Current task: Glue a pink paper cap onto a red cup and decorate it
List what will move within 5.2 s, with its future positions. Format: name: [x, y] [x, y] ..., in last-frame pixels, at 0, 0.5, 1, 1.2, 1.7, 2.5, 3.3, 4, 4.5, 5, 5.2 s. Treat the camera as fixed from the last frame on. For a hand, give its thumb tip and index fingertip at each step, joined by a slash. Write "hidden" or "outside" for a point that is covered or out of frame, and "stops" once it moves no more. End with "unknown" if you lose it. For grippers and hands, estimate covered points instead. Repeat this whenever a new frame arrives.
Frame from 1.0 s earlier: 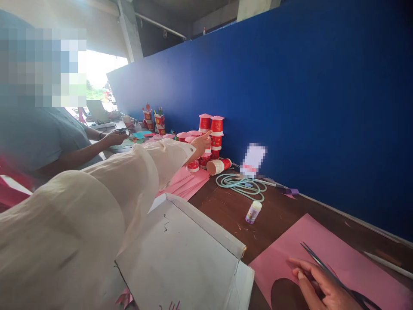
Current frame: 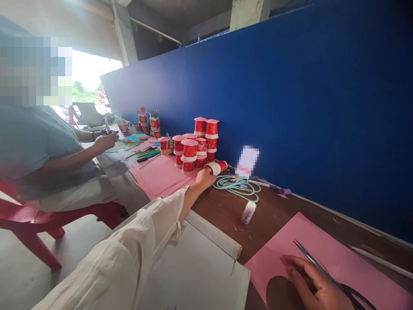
red paper cup: [213, 169] [212, 167] [216, 169] [215, 168] [212, 171] [330, 256] [327, 265] [333, 269] [313, 247] [297, 220] [301, 222]
white marker pen: hidden hidden hidden hidden hidden outside outside outside outside [390, 275] [377, 274]
left hand: [212, 176]/[213, 176] [212, 172]/[212, 171] [217, 172]/[214, 169] [217, 172]/[215, 168] [210, 174]/[210, 173] [346, 286]/[341, 288] [318, 266]/[321, 269] [320, 269]/[320, 271] [301, 251]/[304, 252] [292, 227]/[296, 228] [295, 230]/[297, 230]
right hand: [289, 267]/[283, 260] [288, 266]/[283, 261] [289, 266]/[284, 260] [289, 265]/[283, 259] [291, 266]/[283, 261] [347, 270]/[326, 248] outside outside [405, 261]/[400, 262] [372, 259]/[351, 242] [370, 260]/[351, 251]

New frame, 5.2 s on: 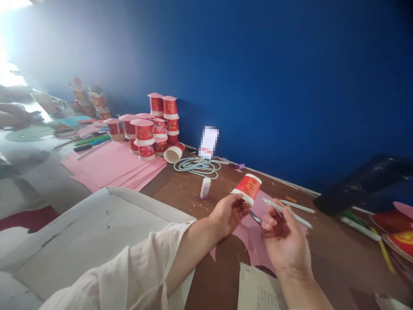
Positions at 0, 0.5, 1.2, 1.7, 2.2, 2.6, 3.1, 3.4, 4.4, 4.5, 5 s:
red paper cup: [247, 189] [247, 186] [270, 202] [252, 192] [264, 197] [276, 203] [277, 208] [270, 202] [260, 195] [260, 195] [257, 193]
white marker pen: [287, 214] [295, 225] [297, 224] [313, 235] [311, 230] [310, 227] [310, 225] [309, 225] [302, 236] [298, 234] [301, 240]
left hand: [242, 196]/[243, 195] [250, 195]/[247, 195] [264, 205]/[267, 209] [257, 199]/[253, 204] [273, 214]/[274, 216] [258, 201]/[263, 209] [273, 217]/[272, 222] [255, 205]/[258, 207] [254, 205]/[258, 205] stops
right hand: [285, 205]/[276, 202] [273, 207]/[272, 205] [274, 203]/[275, 195] [291, 213]/[291, 201] unknown

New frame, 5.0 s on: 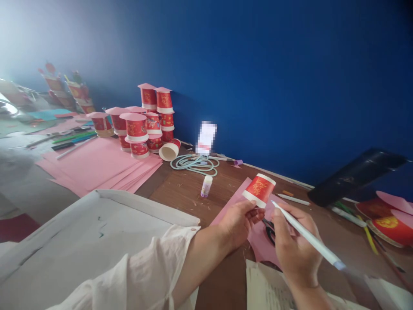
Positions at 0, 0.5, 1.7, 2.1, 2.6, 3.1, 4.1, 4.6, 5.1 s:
white marker pen: [307, 234] hidden [287, 225] [286, 224] [285, 224] [287, 225] stops
left hand: [258, 199]/[261, 198] [269, 204]/[269, 208] [261, 198]/[262, 201] [262, 198]/[262, 203] [262, 198]/[263, 203] stops

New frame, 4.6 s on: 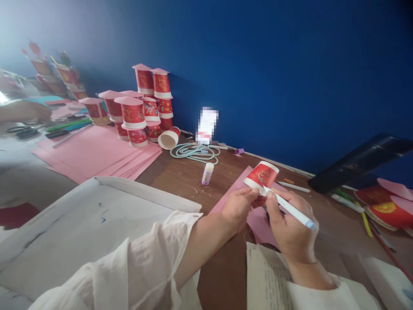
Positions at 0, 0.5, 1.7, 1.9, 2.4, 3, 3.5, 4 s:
white marker pen: [290, 208] [291, 209] [292, 210] [292, 209] [295, 208] [299, 206] [311, 212] [307, 209]
left hand: [265, 185]/[268, 190] [264, 187]/[267, 191] [263, 188]/[264, 192] [263, 188]/[264, 193] [263, 188]/[264, 193] [264, 188]/[265, 193] [258, 188]/[262, 189] [252, 187]/[260, 187]
right hand: [270, 194]/[272, 192] [270, 195]/[272, 194] [269, 195]/[271, 195] [269, 196]/[270, 195] [272, 195]/[271, 196] [273, 194]/[273, 199] [285, 193]/[283, 195] [286, 192]/[289, 187]

